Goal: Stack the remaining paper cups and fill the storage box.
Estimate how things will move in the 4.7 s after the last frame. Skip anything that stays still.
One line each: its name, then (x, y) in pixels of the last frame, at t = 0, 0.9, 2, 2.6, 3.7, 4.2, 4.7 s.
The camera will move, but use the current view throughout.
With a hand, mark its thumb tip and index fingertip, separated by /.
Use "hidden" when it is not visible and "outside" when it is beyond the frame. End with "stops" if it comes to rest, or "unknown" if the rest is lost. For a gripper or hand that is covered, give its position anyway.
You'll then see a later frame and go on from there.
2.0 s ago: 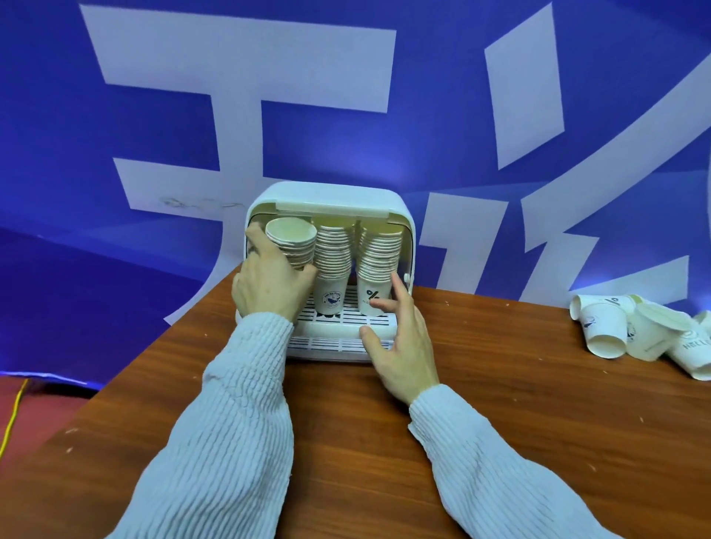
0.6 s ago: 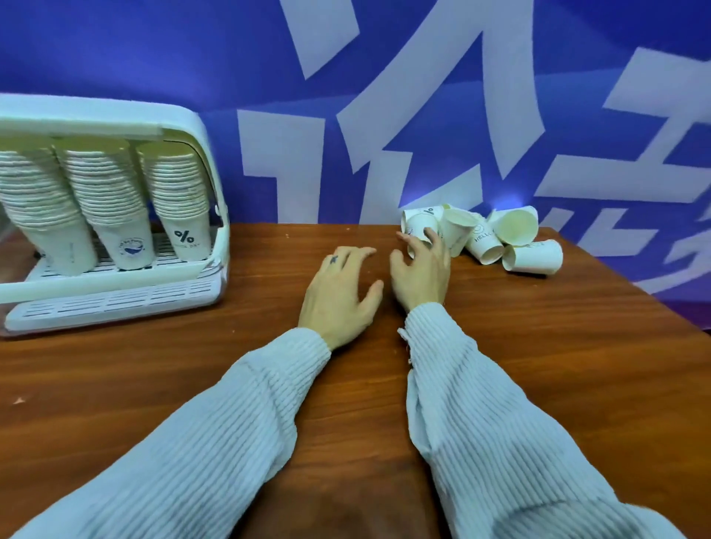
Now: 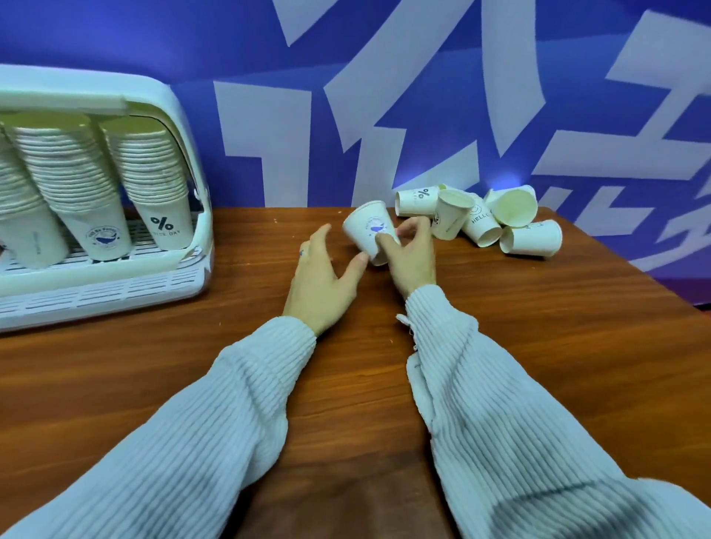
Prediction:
paper cup with blue whale logo: (370, 230) (343, 243) (10, 163) (101, 185) (121, 229) stops
white paper cup: (451, 212) (424, 210) hidden hidden hidden hidden hidden
plain white paper cup: (532, 239) (532, 239) (532, 239) (532, 239) hidden (446, 298) (440, 297)
paper cup with blue logo: (512, 207) (512, 207) (512, 207) (512, 207) (512, 207) (512, 207) (544, 243)
left hand: (367, 253)/(330, 221) (360, 251)/(323, 213) (37, 185)/outside (107, 205)/(44, 149) (410, 291)/(407, 244) (429, 323)/(443, 265) (431, 322)/(432, 264)
right hand: (377, 237)/(392, 233) (421, 223)/(419, 217) (92, 231)/(85, 221) (105, 239)/(110, 224) (467, 297)/(495, 260) (494, 231)/(471, 251) (507, 251)/(512, 254)

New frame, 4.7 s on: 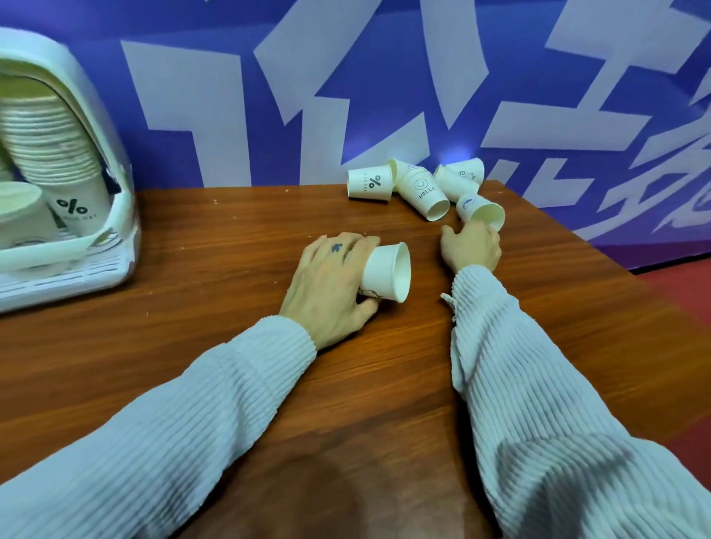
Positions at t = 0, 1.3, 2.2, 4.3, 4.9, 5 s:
plain white paper cup: (384, 272) outside (10, 202) stops
paper cup with blue logo: (481, 212) outside hidden hidden hidden hidden
paper cup with percent sign: (370, 182) (370, 182) (370, 182) (278, 236) (192, 202) (147, 190)
paper cup with HELLO smiley: (423, 193) (423, 193) (423, 193) (351, 196) (223, 147) (184, 158)
left hand: (375, 297)/(374, 239) outside (159, 210)/(152, 177) (284, 244)/(250, 189) (185, 201)/(119, 159) (137, 188)/(66, 145)
right hand: (453, 223)/(458, 227) outside (177, 199)/(169, 180) (359, 171)/(378, 151) (237, 173)/(286, 127) (173, 194)/(217, 99)

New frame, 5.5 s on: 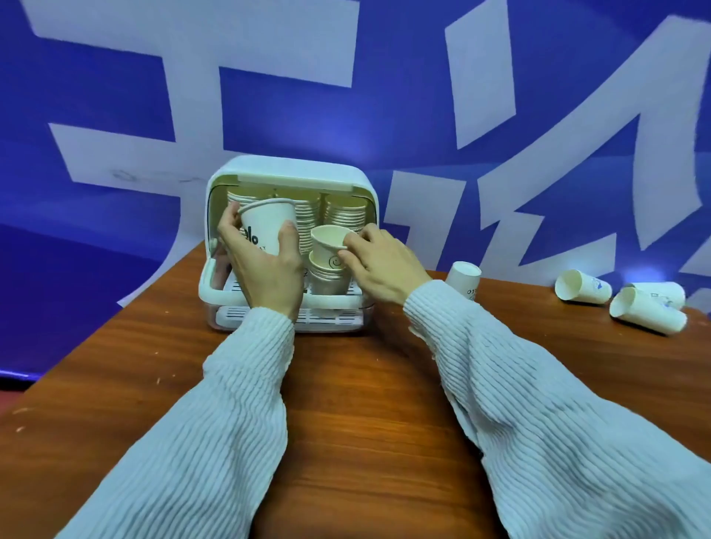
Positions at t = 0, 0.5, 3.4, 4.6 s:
paper cup with percent sign: (268, 227) (322, 217) (337, 264) hidden
paper cup with HELLO smiley: (331, 247) (340, 267) hidden hidden
white paper cup with small print: (462, 281) (462, 281) (502, 313) (284, 216)
paper cup with blue mark: (583, 288) (583, 288) (551, 279) (327, 252)
left hand: (286, 224)/(237, 205) (346, 219)/(302, 193) (499, 329)/(472, 280) (300, 204)/(260, 180)
right hand: (340, 253)/(350, 254) (320, 277)/(348, 248) (561, 288)/(567, 278) (341, 245)/(335, 239)

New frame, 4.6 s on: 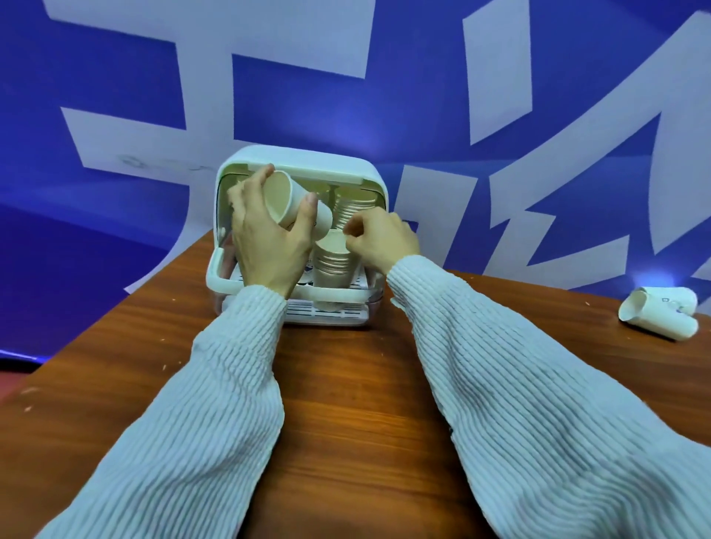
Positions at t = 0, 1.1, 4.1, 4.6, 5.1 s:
white paper cup with small print: (295, 206) (337, 250) hidden (332, 247) (332, 247)
nested paper cups with round logo: (658, 316) (658, 316) (575, 316) (557, 321) (449, 274)
paper cup with Deer print: (671, 299) (671, 299) (652, 298) (638, 316) (505, 261)
left hand: (312, 195)/(272, 169) (363, 253)/(337, 236) (601, 325)/(564, 278) (579, 319)/(543, 283) (473, 271)/(429, 231)
right hand: (350, 239)/(344, 232) (376, 235)/(365, 234) (649, 299)/(662, 300) (642, 327)/(647, 320) (510, 272)/(518, 255)

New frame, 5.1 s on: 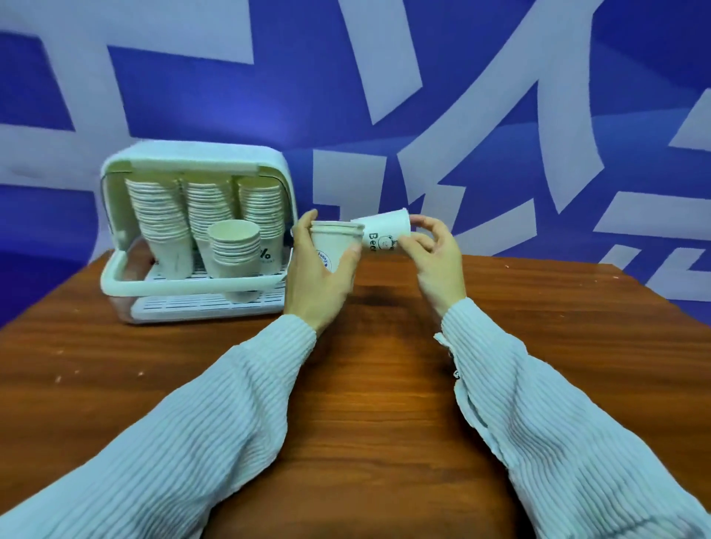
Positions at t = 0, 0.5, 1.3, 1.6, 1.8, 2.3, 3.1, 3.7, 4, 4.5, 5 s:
nested paper cups with round logo: (334, 249) (114, 197) (213, 221) hidden hidden hidden hidden hidden hidden hidden hidden
paper cup with Deer print: (382, 230) (189, 212) hidden hidden hidden hidden hidden hidden hidden hidden hidden
short stack of paper cups: (235, 256) (235, 256) (237, 238) (236, 241) (217, 241) (209, 240) stops
clear storage box lid with white handle: (194, 167) (194, 167) (194, 167) (194, 167) (194, 167) (194, 167) (206, 164) (205, 165) (204, 171) (203, 219) (228, 261)
left hand: (359, 243)/(317, 210) (163, 185)/(99, 165) (251, 224)/(220, 211) (247, 264)/(221, 222) (227, 258)/(199, 216) (247, 245)/(231, 217) (225, 267)/(219, 268) (203, 289)/(215, 285) (204, 288)/(210, 282) (207, 283)/(192, 285) (176, 266)/(171, 277)
right hand: (401, 241)/(407, 224) (241, 216)/(220, 204) (263, 250)/(257, 226) (258, 267)/(257, 242) (262, 285)/(260, 258) (272, 290)/(273, 263) (248, 196)/(240, 163) (236, 183)/(230, 171) (236, 192)/(232, 189) (234, 239)/(228, 231) (225, 288)/(227, 271)

